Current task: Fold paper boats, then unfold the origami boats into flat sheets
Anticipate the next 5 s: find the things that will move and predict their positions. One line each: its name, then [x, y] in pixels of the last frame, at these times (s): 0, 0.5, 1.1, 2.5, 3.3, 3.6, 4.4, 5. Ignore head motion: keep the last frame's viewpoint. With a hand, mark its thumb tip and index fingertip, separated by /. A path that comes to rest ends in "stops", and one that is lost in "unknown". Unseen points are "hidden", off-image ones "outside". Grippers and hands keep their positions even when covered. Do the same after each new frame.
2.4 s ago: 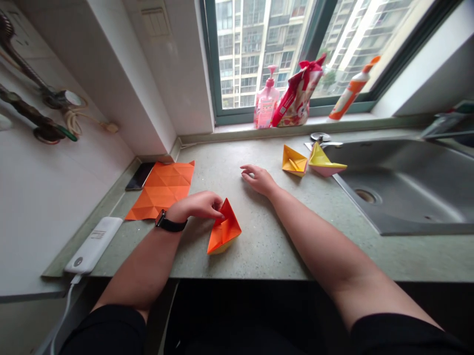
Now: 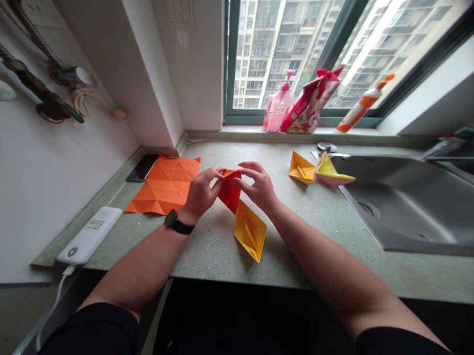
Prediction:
orange origami paper boat: [230, 189] [228, 190] [226, 186] [238, 183] [233, 174] [234, 178] [227, 183] [241, 180]
left hand: [222, 180]/[224, 180] [222, 179]/[224, 176] [216, 177]/[220, 172] [228, 186]/[230, 190] [217, 173]/[220, 175] [218, 175]/[216, 164] [215, 176]/[223, 175] [223, 181]/[228, 184]
right hand: [233, 179]/[232, 175] [235, 175]/[234, 177] [236, 178]/[238, 184] [254, 165]/[257, 172] [238, 172]/[236, 172] [242, 175]/[236, 172] [239, 181]/[229, 177] [248, 175]/[242, 174]

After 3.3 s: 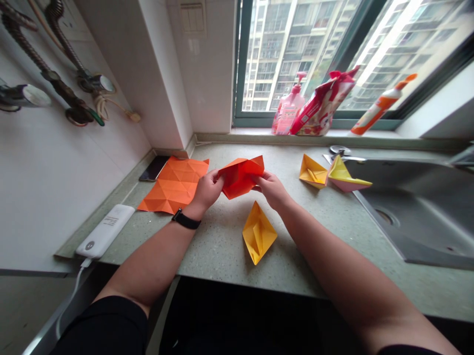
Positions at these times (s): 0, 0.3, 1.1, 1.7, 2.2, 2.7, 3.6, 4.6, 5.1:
orange origami paper boat: [241, 177] [242, 180] [236, 185] [249, 182] [246, 176] [246, 177] [240, 186] [245, 190] [242, 186]
left hand: [226, 175]/[228, 177] [227, 177]/[226, 166] [224, 177]/[232, 177] [233, 183]/[237, 186] [214, 170]/[220, 172] [243, 188]/[231, 181] [226, 168]/[226, 173] [236, 172]/[234, 177] [233, 172]/[229, 179]
right hand: [247, 175]/[245, 174] [251, 178]/[245, 174] [248, 183]/[238, 179] [257, 178]/[250, 176] [265, 166]/[260, 168] [262, 168]/[254, 167] [250, 177]/[248, 177] [256, 174]/[247, 185] [253, 173]/[240, 178]

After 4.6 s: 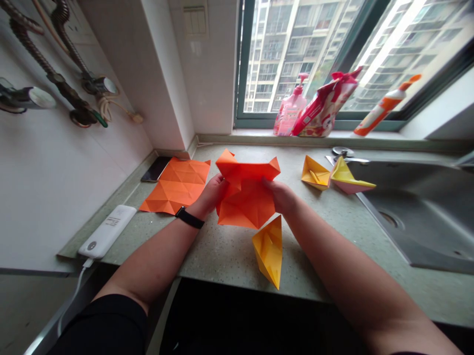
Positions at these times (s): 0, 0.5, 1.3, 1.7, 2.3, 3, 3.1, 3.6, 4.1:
orange origami paper boat: [247, 191] [243, 187] [246, 169] [248, 158] [250, 183] [250, 190] [250, 190] [248, 194] [246, 193]
left hand: [237, 173]/[236, 178] [234, 173]/[231, 180] [207, 161]/[208, 171] [205, 160]/[205, 164] [224, 192]/[231, 196] [245, 214]/[242, 189] [244, 221]/[239, 189] [243, 228]/[239, 190] [244, 227]/[238, 191]
right hand: [258, 175]/[248, 186] [255, 174]/[241, 180] [276, 160]/[261, 166] [288, 162]/[290, 157] [265, 175]/[258, 175] [244, 204]/[237, 191] [243, 198]/[238, 189] [241, 184]/[244, 172] [259, 172]/[265, 164]

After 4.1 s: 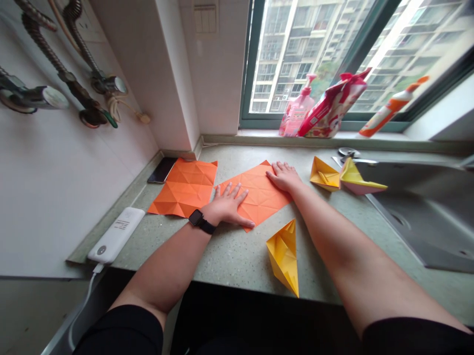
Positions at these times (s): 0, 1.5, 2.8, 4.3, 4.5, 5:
orange origami paper boat: [254, 194] [258, 194] [257, 192] [187, 185] [188, 186] [190, 188]
left hand: [255, 230]/[247, 192] [259, 189]/[255, 177] [240, 180]/[232, 180] [165, 186]/[163, 189] [165, 184]/[161, 180] [207, 186]/[201, 174]
right hand: [266, 173]/[272, 164] [272, 176]/[271, 167] [277, 177]/[270, 177] [283, 174]/[279, 168] stops

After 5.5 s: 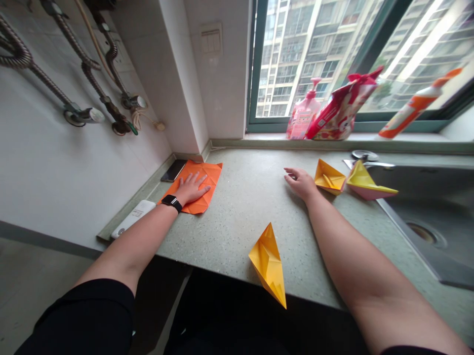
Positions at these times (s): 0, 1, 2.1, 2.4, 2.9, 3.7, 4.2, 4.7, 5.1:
yellow origami paper boat: [268, 262] [268, 262] [259, 191] [258, 199] [254, 201] [256, 200] [254, 194] [255, 191] [251, 188]
left hand: [209, 187]/[206, 176] [207, 188]/[210, 188] [239, 170]/[238, 165] [259, 191]/[260, 187] [256, 190]/[260, 190] [253, 188]/[258, 185] [257, 192]/[257, 179] [252, 185]/[258, 182] [248, 177]/[251, 183]
right hand: [285, 177]/[282, 171] [269, 217]/[267, 214] [275, 182]/[272, 179] [271, 184]/[267, 183] [266, 188]/[269, 180] [263, 187]/[262, 190] [266, 186]/[266, 191] unknown

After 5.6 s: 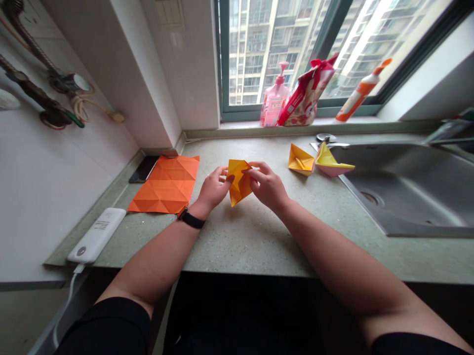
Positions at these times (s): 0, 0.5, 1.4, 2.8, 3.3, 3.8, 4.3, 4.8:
yellow origami paper boat: [239, 181] [239, 181] [243, 183] [247, 183] [248, 183] [249, 187] [238, 180] [249, 186]
left hand: [236, 175]/[231, 174] [238, 180]/[231, 193] [233, 179]/[233, 181] [239, 180]/[239, 186] [239, 180]/[238, 187] [243, 186]/[240, 190] [232, 172]/[231, 180] [238, 179]/[241, 185]
right hand: [250, 178]/[240, 176] [244, 181]/[236, 178] [247, 174]/[244, 170] [254, 168]/[250, 171] [253, 167]/[252, 166] [253, 167]/[251, 170] [260, 166]/[259, 173] [269, 159]/[262, 167]

